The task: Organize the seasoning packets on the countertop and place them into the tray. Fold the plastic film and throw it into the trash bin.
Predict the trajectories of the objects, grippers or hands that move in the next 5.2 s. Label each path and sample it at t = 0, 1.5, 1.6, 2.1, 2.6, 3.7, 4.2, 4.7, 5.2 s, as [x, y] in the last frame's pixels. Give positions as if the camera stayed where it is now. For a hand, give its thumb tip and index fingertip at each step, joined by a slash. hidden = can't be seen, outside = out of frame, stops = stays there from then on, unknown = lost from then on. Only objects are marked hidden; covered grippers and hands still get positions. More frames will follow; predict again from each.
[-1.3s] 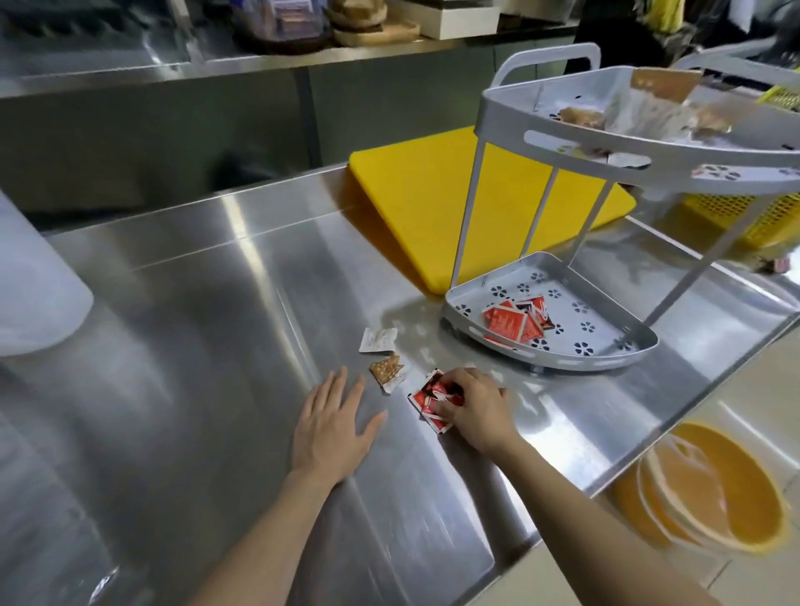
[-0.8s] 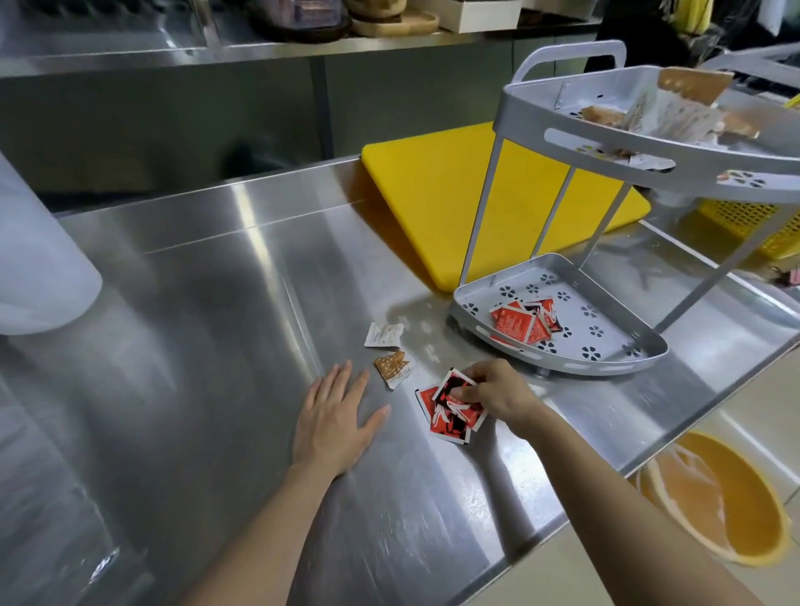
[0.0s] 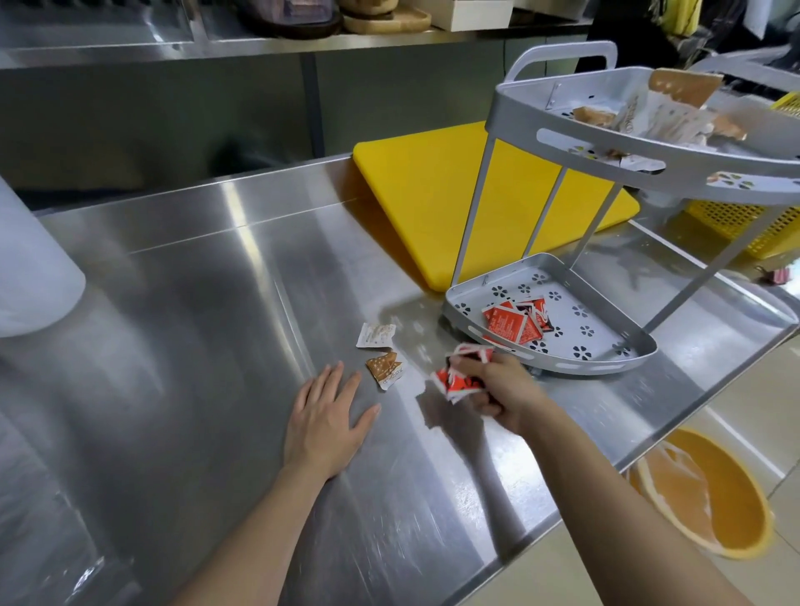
bunch of red seasoning packets: [462, 374] [513, 286] stops
brown and white seasoning packets: [382, 356] [373, 350] [372, 358] [442, 315] [613, 105] hidden hidden hidden hidden
clear plastic film: [44, 525] [44, 525] [44, 525] hidden hidden outside outside [65, 559] [158, 540]
left hand: [375, 403]/[355, 368] [373, 400]/[356, 375] [373, 406]/[356, 380] [439, 387]/[410, 369] [447, 368]/[416, 346] outside outside outside [57, 575]/[55, 530]
right hand: [452, 362]/[452, 363] [362, 346]/[379, 336] [362, 355]/[377, 340] [428, 319]/[435, 282] [586, 113]/[608, 93] [11, 520]/[33, 501] [104, 520]/[89, 519] [206, 495]/[199, 489] [247, 448]/[251, 450]

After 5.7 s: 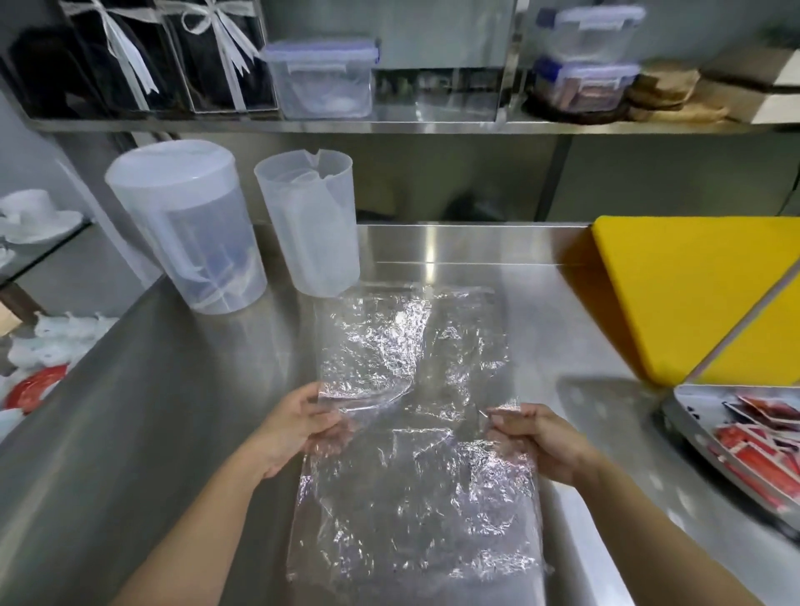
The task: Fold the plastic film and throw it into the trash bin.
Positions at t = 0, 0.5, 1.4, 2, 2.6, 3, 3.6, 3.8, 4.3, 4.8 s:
clear plastic film: [418, 431] [455, 359] [472, 379] [481, 336] [469, 343] [469, 367] [475, 407] [482, 432] [521, 432] [504, 382]
left hand: [340, 423]/[344, 392] [352, 348]/[362, 331] [404, 265]/[454, 289] [363, 259]/[424, 275] [426, 335]/[350, 284] [417, 343]/[390, 331] [406, 356]/[405, 351] [390, 387]/[419, 388] [505, 444]/[498, 421] [492, 350]/[479, 328]
right hand: [487, 425]/[478, 420] [554, 383]/[528, 351] [521, 316]/[498, 285] [518, 278]/[504, 278] [517, 301]/[493, 283] [529, 328]/[523, 321] [538, 367]/[540, 368] [565, 378]/[562, 386] [521, 353]/[493, 313] [529, 355]/[541, 299]

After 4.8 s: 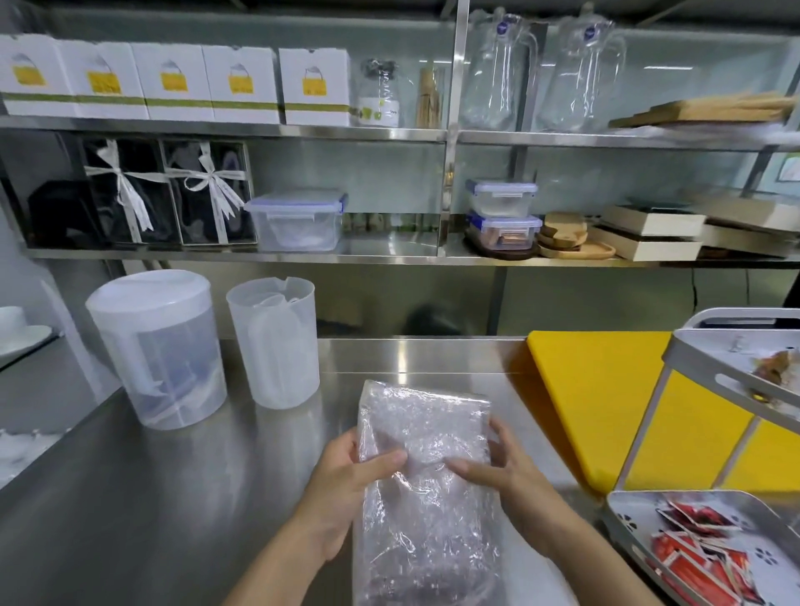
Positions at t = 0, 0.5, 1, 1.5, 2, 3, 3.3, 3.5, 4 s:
clear plastic film: [426, 494] [425, 469] [430, 475] [449, 524] [510, 570] outside outside outside outside
left hand: [409, 461]/[403, 440] [404, 490]/[401, 465] [399, 468]/[404, 451] [375, 476]/[396, 483] outside/[485, 553] outside outside outside outside
right hand: [443, 466]/[464, 411] [449, 475]/[439, 453] [440, 486]/[437, 481] [474, 504]/[470, 499] [582, 581]/[562, 558] unknown

